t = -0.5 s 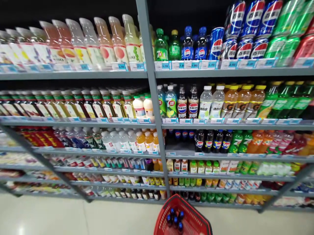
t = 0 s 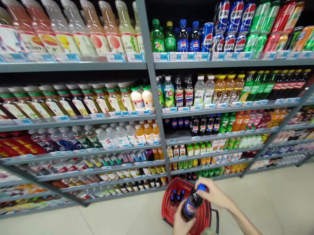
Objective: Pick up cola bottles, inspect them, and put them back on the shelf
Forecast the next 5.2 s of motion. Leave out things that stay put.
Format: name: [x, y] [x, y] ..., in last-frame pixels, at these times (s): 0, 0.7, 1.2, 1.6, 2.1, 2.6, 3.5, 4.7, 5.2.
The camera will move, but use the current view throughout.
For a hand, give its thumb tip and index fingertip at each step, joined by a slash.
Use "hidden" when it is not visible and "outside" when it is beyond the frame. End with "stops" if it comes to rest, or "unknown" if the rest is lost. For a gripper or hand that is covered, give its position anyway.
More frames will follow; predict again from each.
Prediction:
Pepsi cola bottle with blue cap: [192, 204] [198, 196] [198, 199] [195, 202] [194, 189] [197, 187] [187, 194] [207, 176] [198, 160]
left hand: [196, 215]/[189, 198] [194, 229]/[187, 200] outside/[196, 214] [182, 231]/outside [181, 222]/[173, 196] [180, 212]/[191, 217] [185, 221]/[186, 199] [207, 191]/[202, 177] [170, 138]/[161, 134]
right hand: [198, 192]/[196, 192] [201, 169]/[201, 167] [197, 166]/[200, 165] [196, 166]/[201, 167] [202, 158]/[205, 161] [203, 154]/[207, 160] [184, 170]/[190, 172] [206, 183]/[206, 178] unknown

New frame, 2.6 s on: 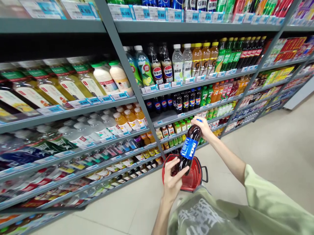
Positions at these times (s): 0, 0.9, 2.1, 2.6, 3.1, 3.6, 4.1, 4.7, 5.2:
Pepsi cola bottle with blue cap: [189, 148] [182, 157] [196, 141] [186, 131] [178, 121] [167, 113] [158, 109] [153, 109] [153, 110]
left hand: [179, 170]/[189, 168] [184, 176]/[182, 162] [197, 151]/[191, 144] [156, 119]/[145, 117] [145, 104]/[141, 104] [144, 105]/[141, 104] stops
right hand: [190, 121]/[195, 125] [176, 139]/[181, 140] [196, 146]/[195, 143] unknown

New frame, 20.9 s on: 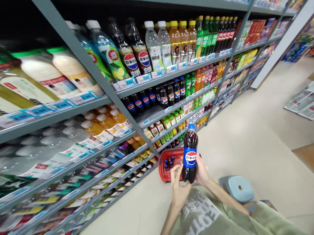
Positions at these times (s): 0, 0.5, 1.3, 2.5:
Pepsi cola bottle with blue cap: [190, 155] [195, 155] [196, 155] [193, 158]
left hand: [190, 178]/[181, 164] [184, 178]/[194, 168] [191, 179]/[183, 164] [188, 180]/[183, 169]
right hand: [196, 152]/[185, 154] [204, 144]/[189, 146] [205, 143]/[194, 139] [188, 152]/[193, 144]

